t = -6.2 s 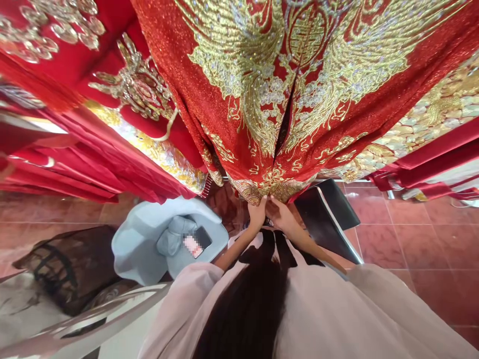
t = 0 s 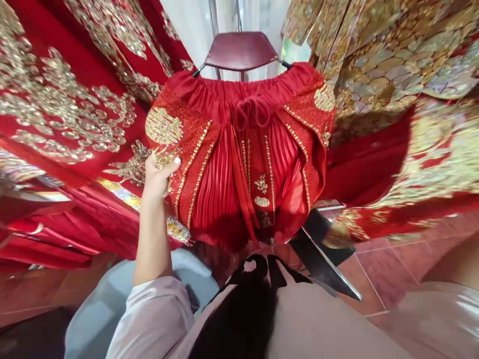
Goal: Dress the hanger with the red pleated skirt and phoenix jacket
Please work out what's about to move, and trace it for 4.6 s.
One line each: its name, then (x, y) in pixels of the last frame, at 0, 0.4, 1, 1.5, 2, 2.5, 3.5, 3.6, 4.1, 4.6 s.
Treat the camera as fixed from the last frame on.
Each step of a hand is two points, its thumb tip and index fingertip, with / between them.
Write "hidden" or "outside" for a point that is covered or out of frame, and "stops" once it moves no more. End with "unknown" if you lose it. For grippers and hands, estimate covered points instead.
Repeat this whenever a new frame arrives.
red jacket with gold phoenix embroidery: hidden (356, 256) (336, 254) (311, 252) stops
red pleated skirt: (243, 155) (238, 148) (242, 148) (249, 157) (251, 161) (249, 162) (248, 157) (248, 158) (246, 165) (246, 163)
left hand: (182, 159)/(175, 150) (184, 157)/(170, 149) (239, 136)/(237, 138) (239, 192)/(238, 195) (237, 151)/(243, 146) (234, 163)/(241, 164) (224, 166)/(235, 168) (213, 166)/(224, 167) (207, 130)/(191, 122) (136, 97)/(130, 95)

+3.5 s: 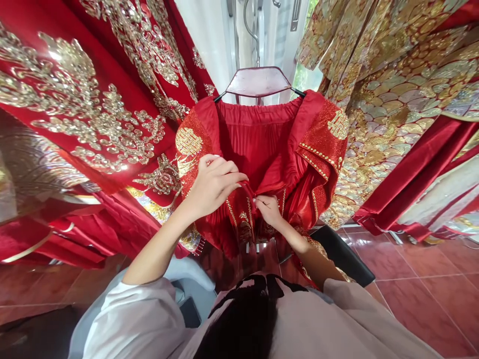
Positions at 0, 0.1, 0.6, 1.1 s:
left hand: (238, 181)/(248, 182) (228, 180)/(238, 181) (224, 146)/(210, 138) (168, 118)/(163, 117)
right hand: (254, 201)/(262, 211) (252, 209)/(260, 218) (296, 148)/(304, 139) (339, 113)/(343, 109)

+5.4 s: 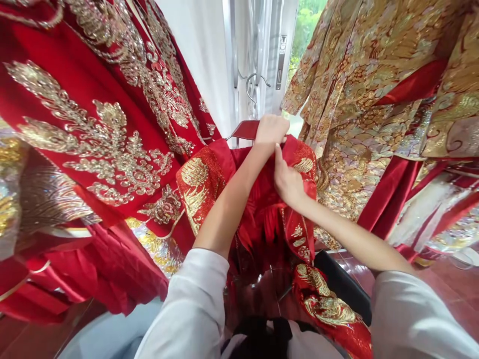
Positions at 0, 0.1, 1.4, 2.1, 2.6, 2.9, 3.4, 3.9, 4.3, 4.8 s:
red pleated skirt: (254, 204) (256, 203) (256, 214) (257, 220) (248, 216) (248, 216) (253, 212) (255, 213) (257, 210) (258, 208)
right hand: (279, 171)/(275, 149) (277, 174)/(277, 151) (252, 136)/(259, 135) (249, 137)/(256, 136) (249, 137)/(258, 137) (247, 137)/(257, 137) (252, 132)/(260, 135) (289, 147)/(285, 144) (291, 147)/(290, 143) (308, 134)/(307, 144)

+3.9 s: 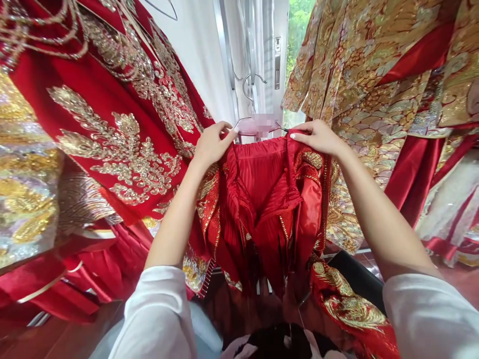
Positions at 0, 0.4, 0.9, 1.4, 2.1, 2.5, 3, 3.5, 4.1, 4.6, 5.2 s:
red pleated skirt: (262, 207) (263, 205) (264, 203) (264, 201) (270, 199) (267, 202) (267, 199) (268, 198) (263, 198) stops
maroon hanger with metal hook: (257, 125) (257, 125) (257, 125) (251, 125) (251, 126) (249, 124) (262, 127) (263, 128) (264, 131) (262, 131) (255, 125)
left hand: (235, 132)/(232, 135) (247, 134)/(236, 139) (252, 132)/(244, 123) (294, 131)/(284, 133) (294, 137)/(284, 133) (285, 130)/(293, 128) (278, 121)/(274, 132) (281, 121)/(276, 132) (281, 122)/(274, 132) (279, 122)/(274, 132) (225, 143)/(221, 152)
right hand: (290, 138)/(287, 137) (292, 138)/(291, 135) (308, 123)/(309, 134) (326, 151)/(328, 156) (340, 129)/(346, 129) (312, 137)/(316, 145) (288, 118)/(307, 128) (295, 127)/(294, 133) (336, 185)/(336, 174) (305, 188)/(305, 188) (289, 120)/(299, 132)

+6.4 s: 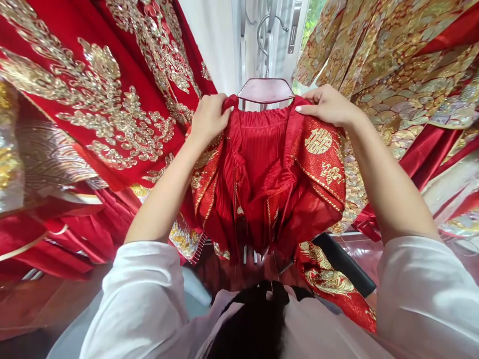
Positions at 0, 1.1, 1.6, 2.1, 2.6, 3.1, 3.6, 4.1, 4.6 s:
red pleated skirt: (266, 177) (263, 181) (266, 178) (266, 176) (259, 172) stops
right hand: (295, 112)/(298, 116) (307, 92)/(321, 109) (320, 101)/(318, 120) (298, 107)/(297, 106) (297, 122)/(301, 99) (257, 213)/(256, 209) (256, 228)/(260, 234) (258, 218)/(261, 224) (261, 217)/(263, 225)

